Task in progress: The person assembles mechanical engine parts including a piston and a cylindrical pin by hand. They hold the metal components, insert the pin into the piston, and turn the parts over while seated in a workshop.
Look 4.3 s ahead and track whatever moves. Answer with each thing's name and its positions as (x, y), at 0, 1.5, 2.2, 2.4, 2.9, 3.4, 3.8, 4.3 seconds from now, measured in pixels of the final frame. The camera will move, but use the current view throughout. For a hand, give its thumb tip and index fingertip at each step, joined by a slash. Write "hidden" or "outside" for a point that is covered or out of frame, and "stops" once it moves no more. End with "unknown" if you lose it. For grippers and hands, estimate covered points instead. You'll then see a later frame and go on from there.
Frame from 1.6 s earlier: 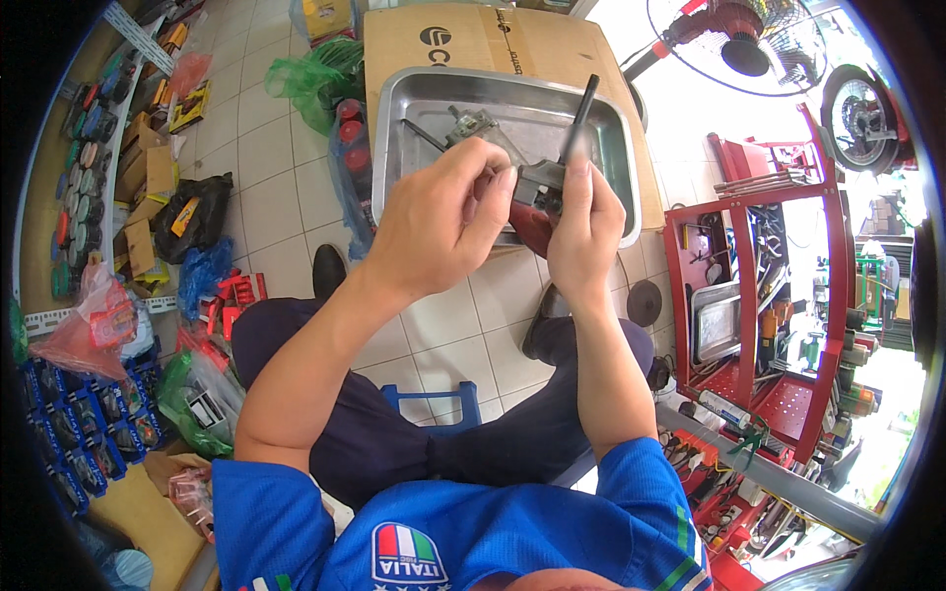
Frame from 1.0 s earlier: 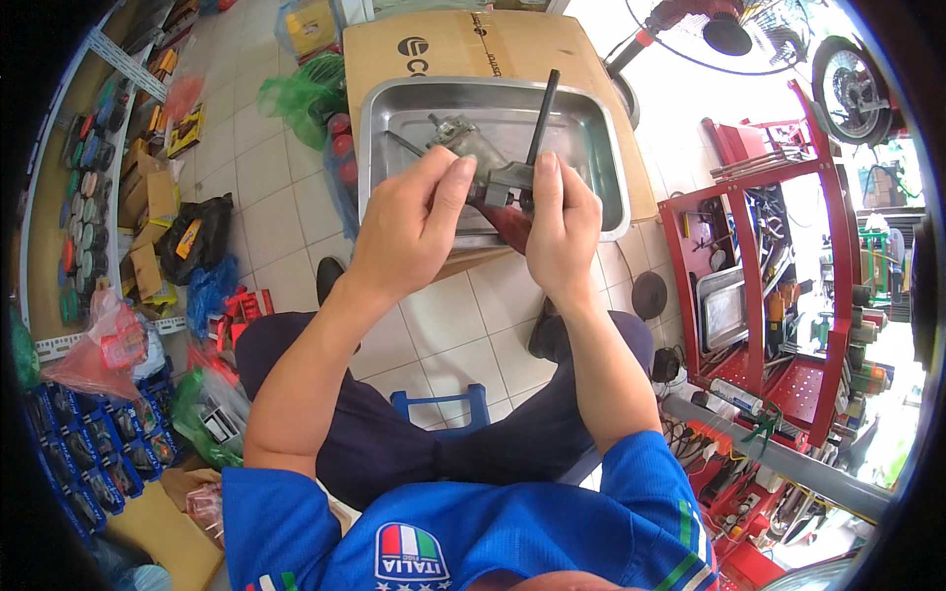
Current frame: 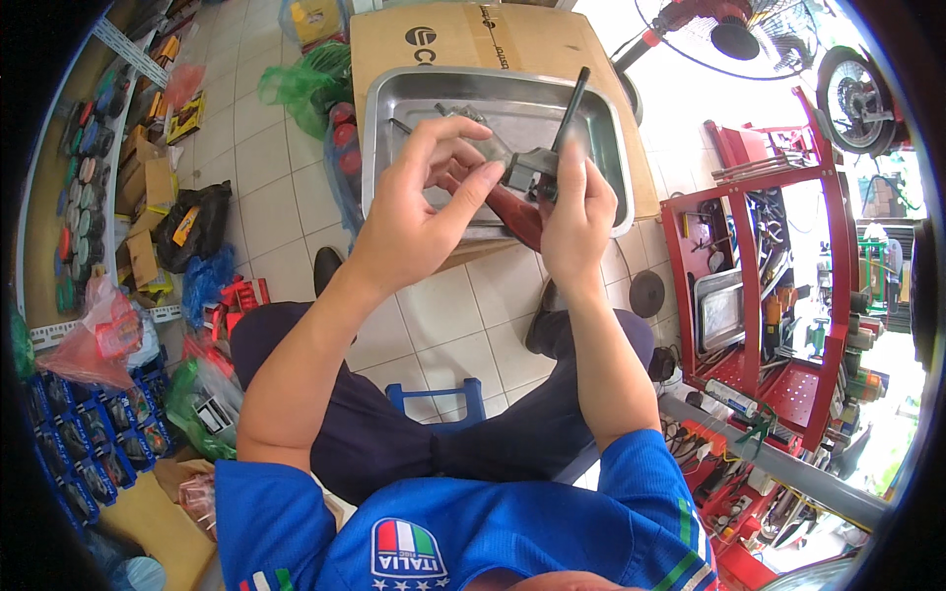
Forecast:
left hand: (491, 171)/(483, 139) (489, 172)/(485, 144) (488, 170)/(485, 141) (487, 174)/(485, 139) (478, 163)/(471, 133) (481, 164)/(480, 132) (464, 143)/(473, 146) (485, 158)/(483, 150)

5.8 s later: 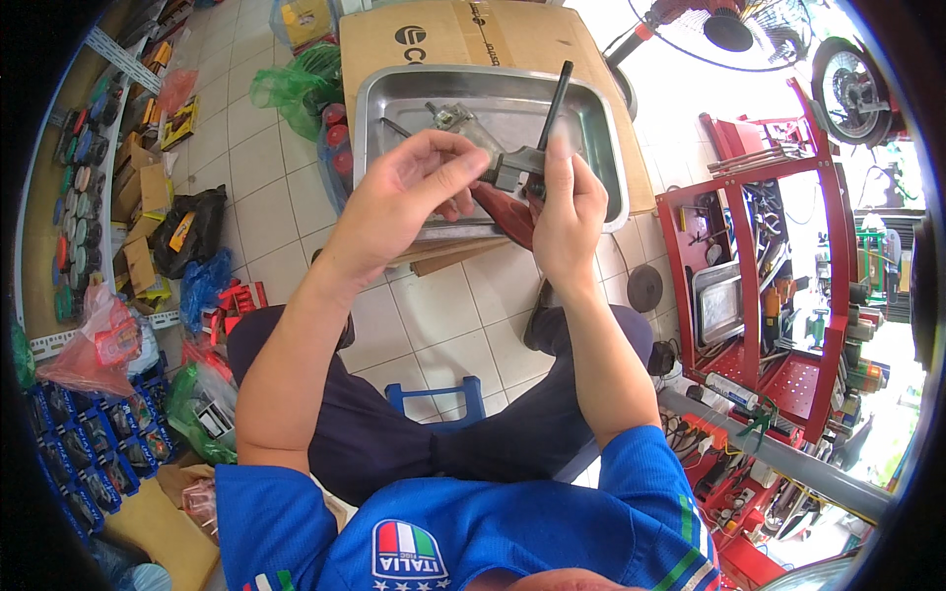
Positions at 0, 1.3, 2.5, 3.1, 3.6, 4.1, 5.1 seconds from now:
left hand: (476, 165)/(480, 158) (476, 179)/(483, 161) (473, 174)/(479, 157) (478, 161)/(470, 182) (474, 181)/(482, 153) (483, 170)/(475, 183) (480, 166)/(479, 178)

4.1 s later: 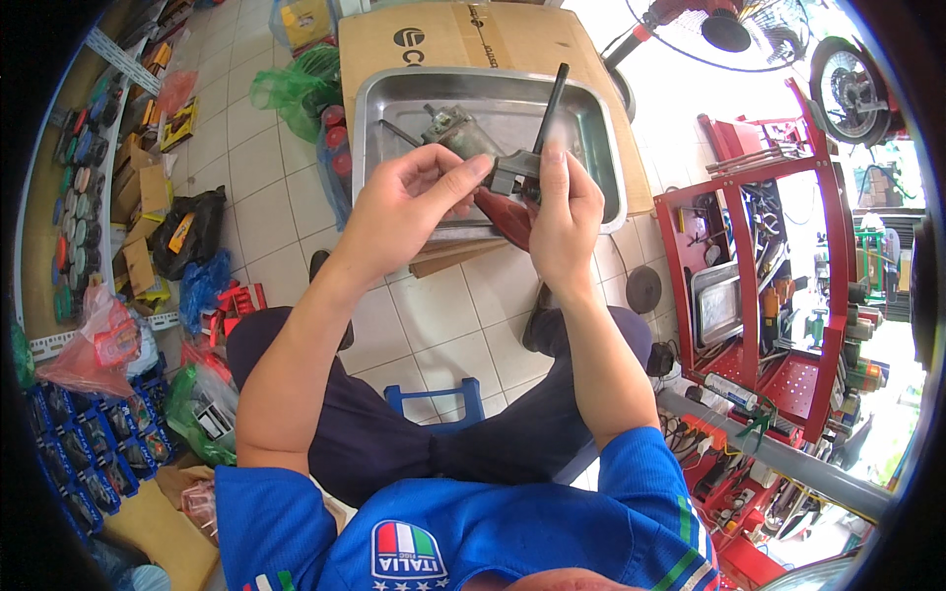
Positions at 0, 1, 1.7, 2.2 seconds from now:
left hand: (481, 171)/(474, 184) (479, 167)/(478, 179) (478, 175)/(478, 168) (478, 169)/(477, 164)

